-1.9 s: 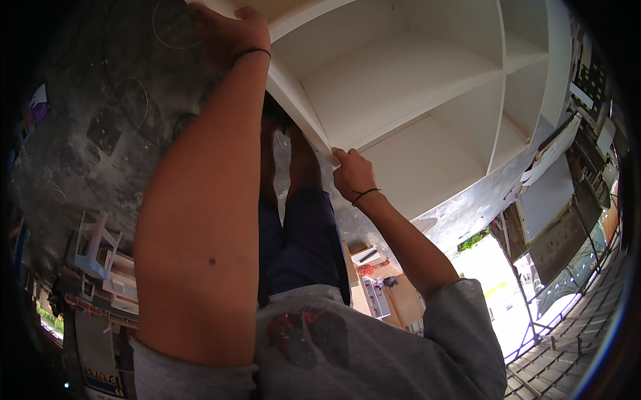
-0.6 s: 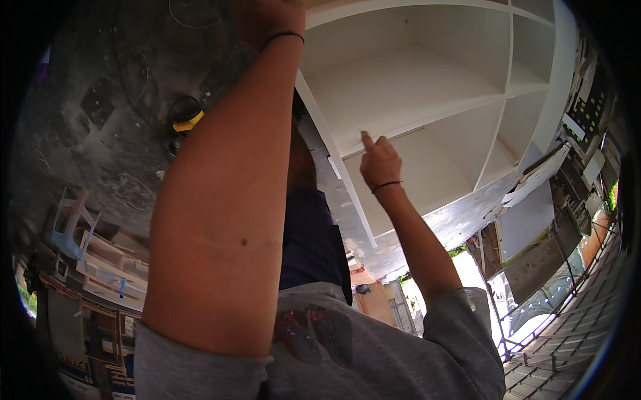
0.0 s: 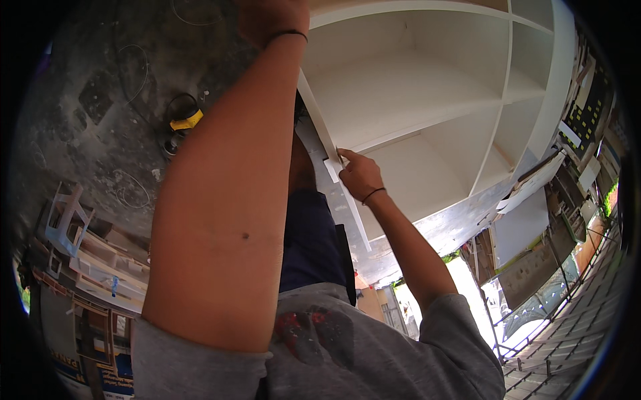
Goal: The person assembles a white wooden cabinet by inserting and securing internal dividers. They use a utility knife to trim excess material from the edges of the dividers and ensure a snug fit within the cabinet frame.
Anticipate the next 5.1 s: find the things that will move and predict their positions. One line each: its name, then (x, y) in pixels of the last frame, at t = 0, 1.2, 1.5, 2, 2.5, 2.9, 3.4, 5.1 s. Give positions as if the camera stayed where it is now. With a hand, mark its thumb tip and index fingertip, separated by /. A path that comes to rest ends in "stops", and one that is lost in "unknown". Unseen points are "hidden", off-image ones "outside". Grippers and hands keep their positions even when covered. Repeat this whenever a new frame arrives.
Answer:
metal utility knife blade: (340, 157) (397, 127) (396, 135) (422, 121) (425, 120) (459, 109) (469, 110) (405, 149)
left hand: outside outside outside outside outside outside outside (295, 9)/outside
right hand: (350, 169)/(345, 151) (394, 147)/(390, 126) (395, 148)/(393, 128) (415, 135)/(411, 119) (420, 131)/(416, 120) (453, 120)/(446, 106) (464, 120)/(457, 108) (401, 161)/(402, 148)

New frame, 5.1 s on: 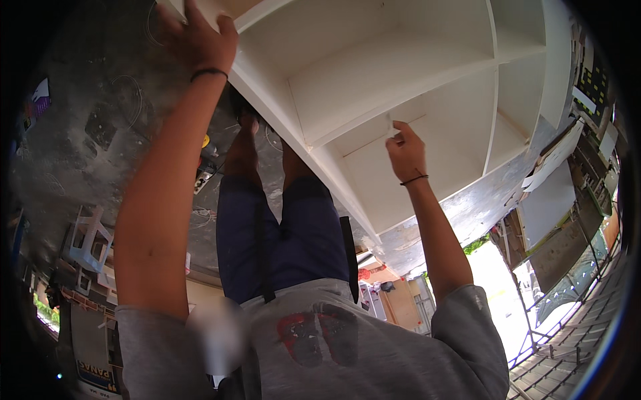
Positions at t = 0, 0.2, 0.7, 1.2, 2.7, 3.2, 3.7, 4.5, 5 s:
metal utility knife blade: (391, 128) (374, 161) (355, 182) (366, 138) (358, 118) (310, 151) (315, 148) (314, 151) (333, 127)
left hand: (231, 17)/outside (313, 151)/(309, 135) (310, 149)/(307, 144) (307, 164)/(311, 152) (206, 9)/(169, 7) (211, 5)/(173, 10) (202, 7)/(165, 11) outside/(162, 4) outside/(162, 0)
right hand: (387, 142)/(387, 128) (369, 161)/(373, 153) (346, 185)/(351, 176) (362, 155)/(367, 137) (364, 134)/(359, 117) (317, 160)/(314, 144) (322, 163)/(316, 148) (323, 165)/(314, 144) (341, 150)/(336, 128)

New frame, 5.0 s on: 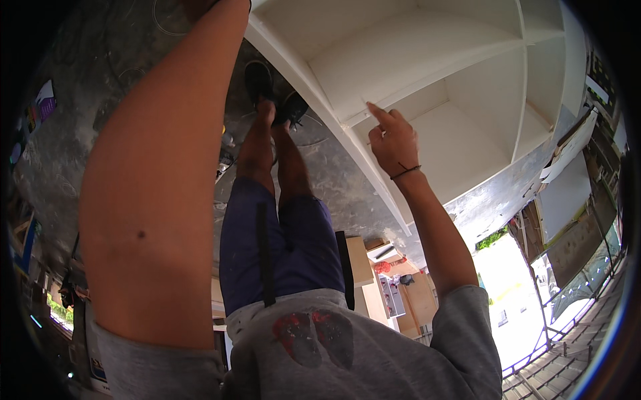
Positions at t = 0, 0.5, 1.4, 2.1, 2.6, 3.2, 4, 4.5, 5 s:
metal utility knife blade: (367, 105) (347, 115) (373, 121) (407, 164) (398, 148) (347, 127) (364, 115) (362, 121) (372, 110)
left hand: outside outside outside (333, 117)/(328, 111) outside outside outside outside outside
right hand: (377, 130)/(370, 106) (363, 138)/(351, 116) (370, 137)/(384, 103) (408, 170)/(407, 160) (398, 156)/(397, 154) (352, 135)/(359, 137) (375, 127)/(378, 122) (367, 130)/(376, 133) (372, 121)/(379, 123)

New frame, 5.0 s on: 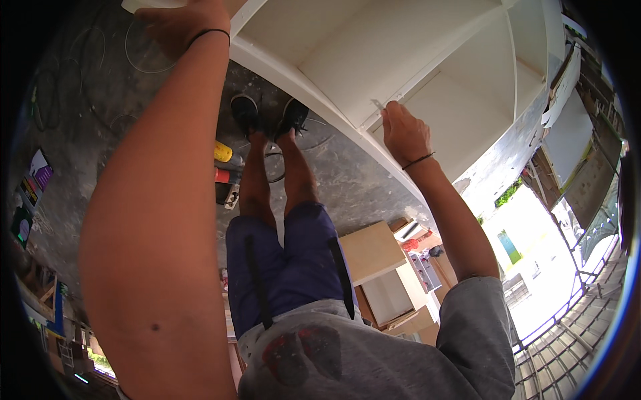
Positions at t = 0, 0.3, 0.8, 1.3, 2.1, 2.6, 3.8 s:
metal utility knife blade: (379, 106) (362, 130) (360, 129) (363, 125) (378, 108) (365, 120) (360, 126)
left hand: outside/(135, 15) (168, 11)/(138, 29) outside/(138, 14) outside/(136, 17) outside/(140, 15) outside/(141, 12) outside/(148, 10)
right hand: (381, 117)/(388, 118) (369, 137)/(376, 137) (374, 141)/(377, 137) (378, 129)/(381, 126) (385, 115)/(391, 117) (380, 124)/(381, 125) (375, 133)/(376, 134)

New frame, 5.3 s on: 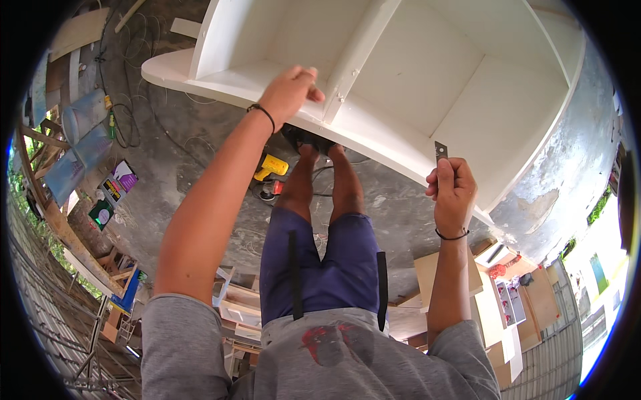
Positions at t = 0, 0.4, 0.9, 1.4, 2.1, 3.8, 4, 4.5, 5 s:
metal utility knife blade: (441, 155) (445, 157) (451, 156) (446, 162) (447, 167) outside outside (218, 13) (220, 8)
left hand: (320, 87)/(317, 93) (339, 138)/(329, 130) (357, 163)/(359, 142) (349, 119)/(326, 93) (355, 101)/(333, 75) (174, 58)/(173, 62) (172, 55)/(173, 57) (167, 59)/(169, 61) (166, 60)/(169, 61)
right hand: (443, 160)/(436, 169) (448, 164)/(440, 172) (448, 166)/(445, 166) (442, 170)/(439, 169) (441, 179)/(442, 174) outside outside (235, 18)/(216, 11) (228, 17)/(206, 10)

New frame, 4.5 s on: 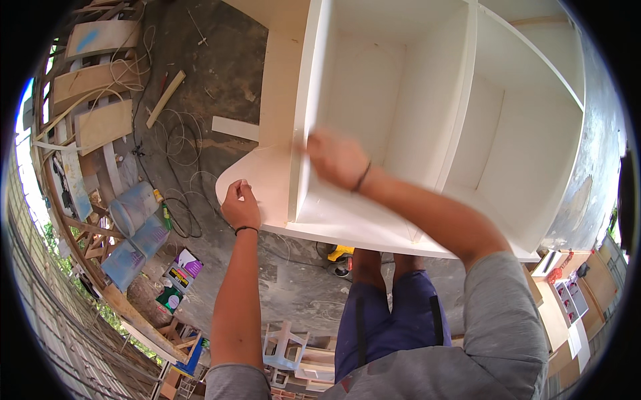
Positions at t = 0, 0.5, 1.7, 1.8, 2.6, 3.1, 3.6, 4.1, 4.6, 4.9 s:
metal utility knife blade: (299, 146) (299, 139) (290, 151) (293, 177) (312, 94) (297, 202) (307, 85) (316, 53) (325, 22) (296, 184)
right hand: (318, 151)/(296, 144) (309, 148)/(286, 143) (304, 143)/(285, 138) (299, 188)/(281, 183) (315, 111)/(301, 99) (299, 191)/(285, 183) (308, 100)/(287, 91) (328, 41)/(311, 28) (328, 38)/(310, 25) (305, 184)/(285, 179)

